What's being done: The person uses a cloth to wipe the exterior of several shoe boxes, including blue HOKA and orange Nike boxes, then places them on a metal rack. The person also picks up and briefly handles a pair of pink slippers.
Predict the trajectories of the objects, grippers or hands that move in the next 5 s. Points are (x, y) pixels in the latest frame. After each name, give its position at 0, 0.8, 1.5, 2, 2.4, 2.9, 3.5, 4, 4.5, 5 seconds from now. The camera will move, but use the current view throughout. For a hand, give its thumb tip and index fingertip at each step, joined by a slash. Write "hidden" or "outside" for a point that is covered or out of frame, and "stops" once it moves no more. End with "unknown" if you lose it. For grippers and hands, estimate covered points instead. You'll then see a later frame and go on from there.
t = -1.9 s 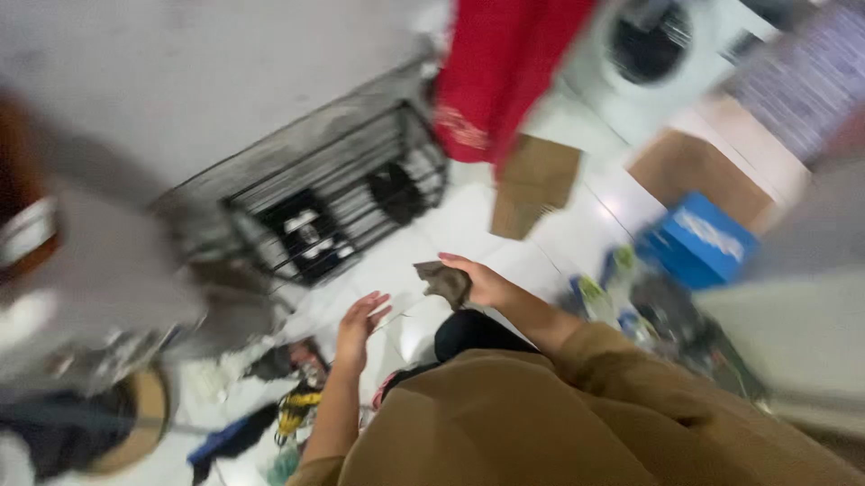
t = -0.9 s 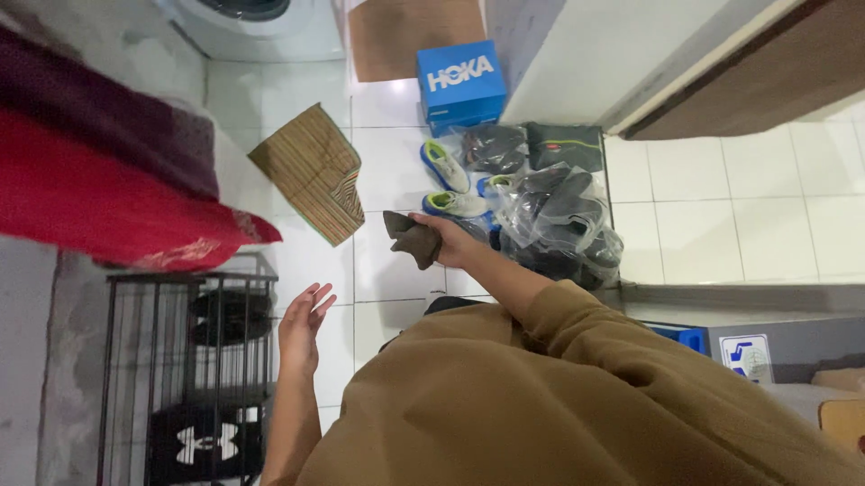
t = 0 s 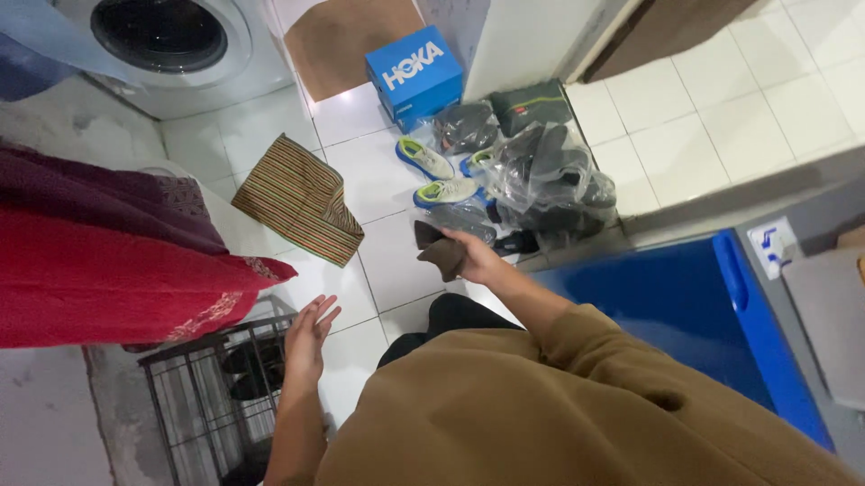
small brown cloth: (439, 251) (518, 260) (530, 113) (486, 44) (431, 27) (424, 18) (419, 71) (420, 53) outside outside
blue HOKA shoe box: (414, 70) (414, 70) (414, 70) (414, 70) (414, 70) (414, 70) (417, 70) (409, 42) outside outside
left hand: (313, 307)/(323, 297) (404, 244)/(413, 243) (413, 118)/(416, 126) (351, 25)/(358, 36) outside outside (392, 58)/(384, 72) (389, 22)/(379, 39) outside outside
right hand: (446, 230)/(430, 243) (538, 247)/(521, 247) (544, 94)/(528, 102) (502, 29)/(488, 36) (443, 16)/(436, 26) (433, 8)/(432, 13) (424, 67)/(428, 68) (425, 48)/(430, 54) outside outside

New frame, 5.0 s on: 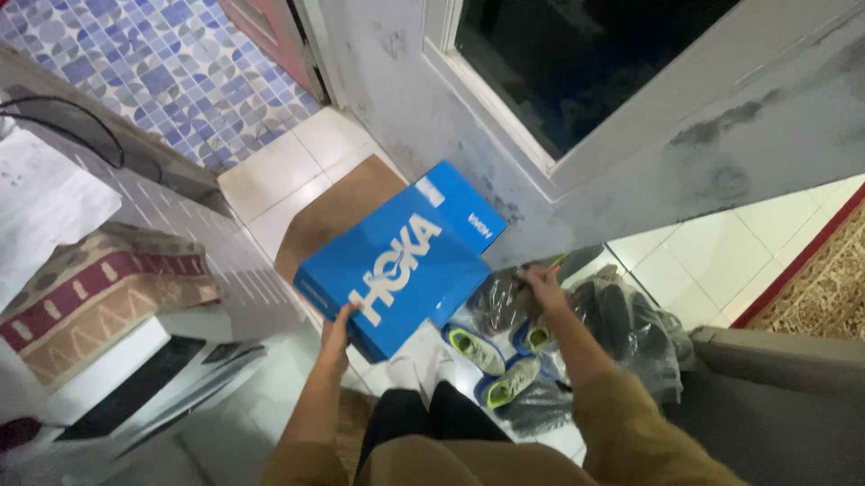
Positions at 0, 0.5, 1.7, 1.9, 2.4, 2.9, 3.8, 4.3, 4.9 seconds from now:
blue HOKA shoe box: (399, 261) (382, 241) (410, 257) (399, 266) (406, 325) (411, 293) (429, 280) stops
gray sneaker with blue sole and lime lining: (510, 383) (510, 383) (510, 383) (510, 383) (510, 383) (510, 383) (510, 383) (509, 378) (518, 348)
left hand: (355, 305)/(349, 298) (296, 286)/(314, 308) (283, 253)/(303, 239) (286, 220)/(296, 204) (363, 353)/(356, 360) (399, 330)/(392, 336) (421, 323)/(426, 329) (459, 362)/(459, 359) (487, 373)/(486, 348)
right hand: (524, 272)/(530, 268) (481, 290)/(523, 232) (485, 316)/(512, 284) (480, 333)/(503, 307) (455, 338)/(464, 321) (515, 347)/(518, 347) (484, 404)/(480, 394) (500, 391)/(503, 385) (531, 382)/(528, 370)

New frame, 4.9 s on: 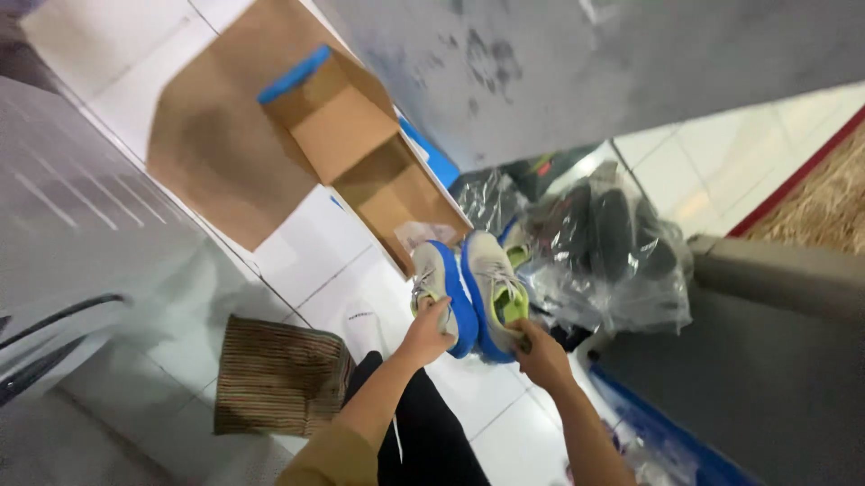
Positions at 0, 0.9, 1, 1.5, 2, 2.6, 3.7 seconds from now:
small brown cloth: hidden hidden hidden hidden (380, 107) (407, 141) hidden
blue HOKA shoe box: (378, 182) (378, 182) (378, 182) (378, 182) (386, 182) (376, 161) (413, 205)
gray sneaker with blue sole and lime lining: (441, 294) (369, 195) (369, 192) (370, 197) (353, 186) (353, 186) hidden
gray sneaker with blue sole and lime lining: (495, 293) (403, 181) (406, 183) (401, 178) (384, 167) (384, 167) hidden
left hand: (450, 336)/(449, 298) (415, 233)/(408, 208) (406, 233)/(404, 206) (414, 237)/(401, 210) (287, 130)/(282, 149) (298, 178)/(292, 170) (373, 226)/(361, 230)
right hand: (514, 349)/(510, 331) (432, 215)/(421, 205) (433, 216)/(421, 206) (438, 226)/(428, 209) (369, 87)/(380, 67) (400, 121)/(397, 104) (431, 198)/(438, 194)

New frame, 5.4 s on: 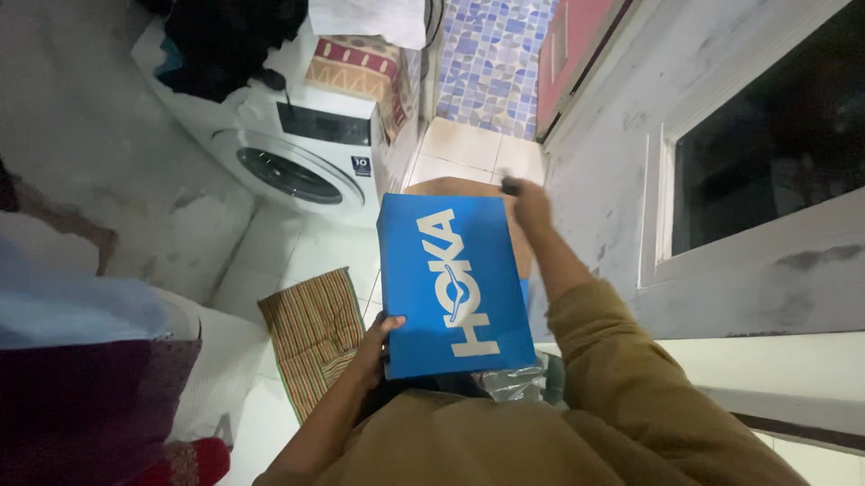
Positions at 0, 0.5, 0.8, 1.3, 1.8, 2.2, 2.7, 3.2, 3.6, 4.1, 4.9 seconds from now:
small brown cloth: (510, 186) (443, 269) (564, 248) outside outside outside outside outside outside outside outside
blue HOKA shoe box: (456, 285) (479, 307) (467, 330) (459, 411) outside outside outside outside outside outside outside
left hand: (402, 320)/(398, 310) (418, 331)/(421, 311) (404, 340)/(410, 321) (392, 395)/(405, 378) (408, 473)/(425, 457) outside outside outside outside outside outside
right hand: (508, 190)/(498, 179) (470, 287)/(448, 276) (561, 274)/(553, 250) outside/(574, 459) outside outside outside outside outside outside outside

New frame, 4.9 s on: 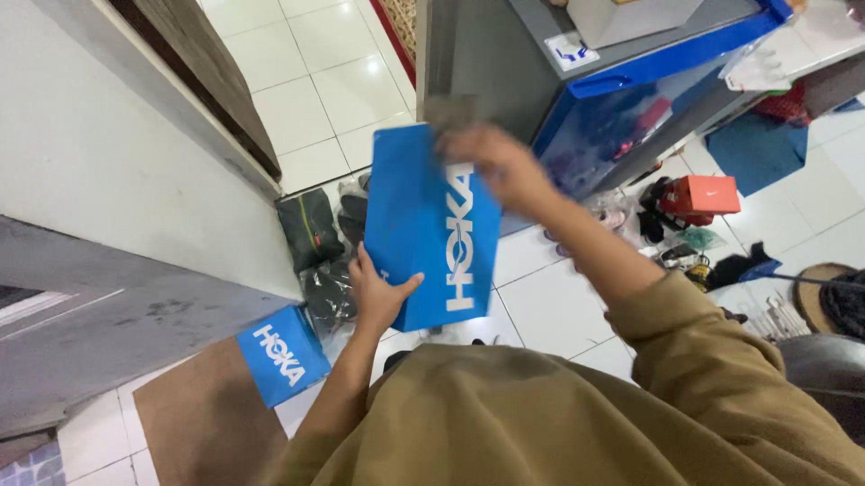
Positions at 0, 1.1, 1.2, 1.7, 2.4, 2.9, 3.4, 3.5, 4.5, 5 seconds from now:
small brown cloth: (454, 124) (507, 107) (542, 95) (570, 206) (564, 191) (550, 121) (525, 203) (556, 230) (503, 195) (578, 216)
blue HOKA shoe box: (432, 227) (449, 243) (450, 241) (443, 229) (451, 212) (449, 200) (449, 205) (454, 202) (422, 225) (416, 210)
left hand: (416, 278)/(358, 247) (430, 284)/(378, 227) (424, 282)/(374, 225) (411, 285)/(367, 215) (383, 238)/(399, 232) (359, 226)/(390, 222) (375, 232)/(406, 233) (390, 224)/(420, 230) (377, 245)/(408, 266) (382, 248)/(398, 259)
right hand: (480, 172)/(456, 164) (508, 116)/(500, 114) (543, 106)/(526, 91) (560, 184)/(553, 183) (570, 213)/(564, 199) (549, 148)/(536, 139) (539, 241)/(526, 221) (565, 234)/(557, 223) (512, 242)/(511, 239) (584, 221)/(586, 207)

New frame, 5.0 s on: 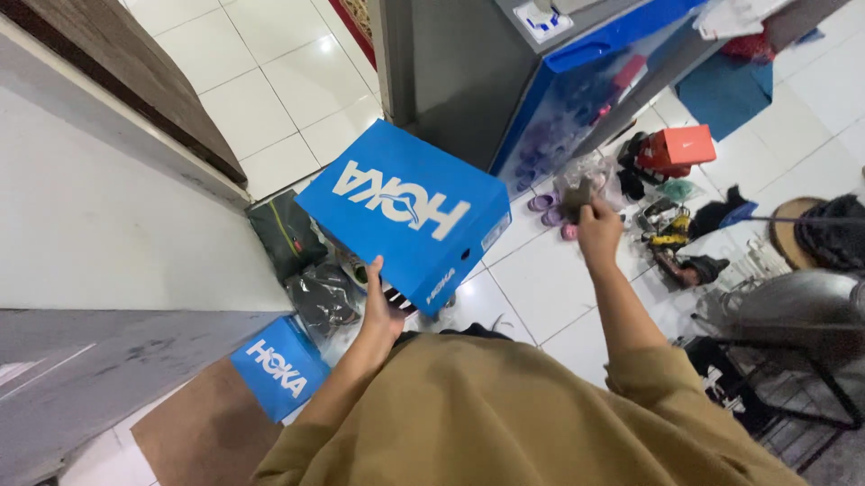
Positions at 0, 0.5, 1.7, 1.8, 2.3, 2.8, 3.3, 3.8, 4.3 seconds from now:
small brown cloth: (578, 200) (464, 233) (466, 310) (447, 270) (598, 215) (613, 217) (702, 246) (778, 419) (816, 434)
blue HOKA shoe box: (406, 213) (410, 195) (404, 185) (401, 190) (425, 210) (572, 256) (681, 300) (804, 317) (864, 338)
left hand: (376, 261)/(393, 266) (394, 262)/(385, 248) (383, 251)/(364, 233) (382, 257)/(362, 237) (385, 274)/(372, 247) (503, 278)/(504, 247) (618, 292)/(620, 256) (762, 288)/(752, 268) outside/(851, 286)
right hand: (585, 205)/(586, 189) (499, 258)/(484, 261) (466, 293)/(454, 307) (477, 267)/(449, 277) (609, 218)/(600, 202) (626, 246)/(607, 234) (713, 260)/(708, 243) (826, 391)/(788, 402) (858, 405)/(801, 389)

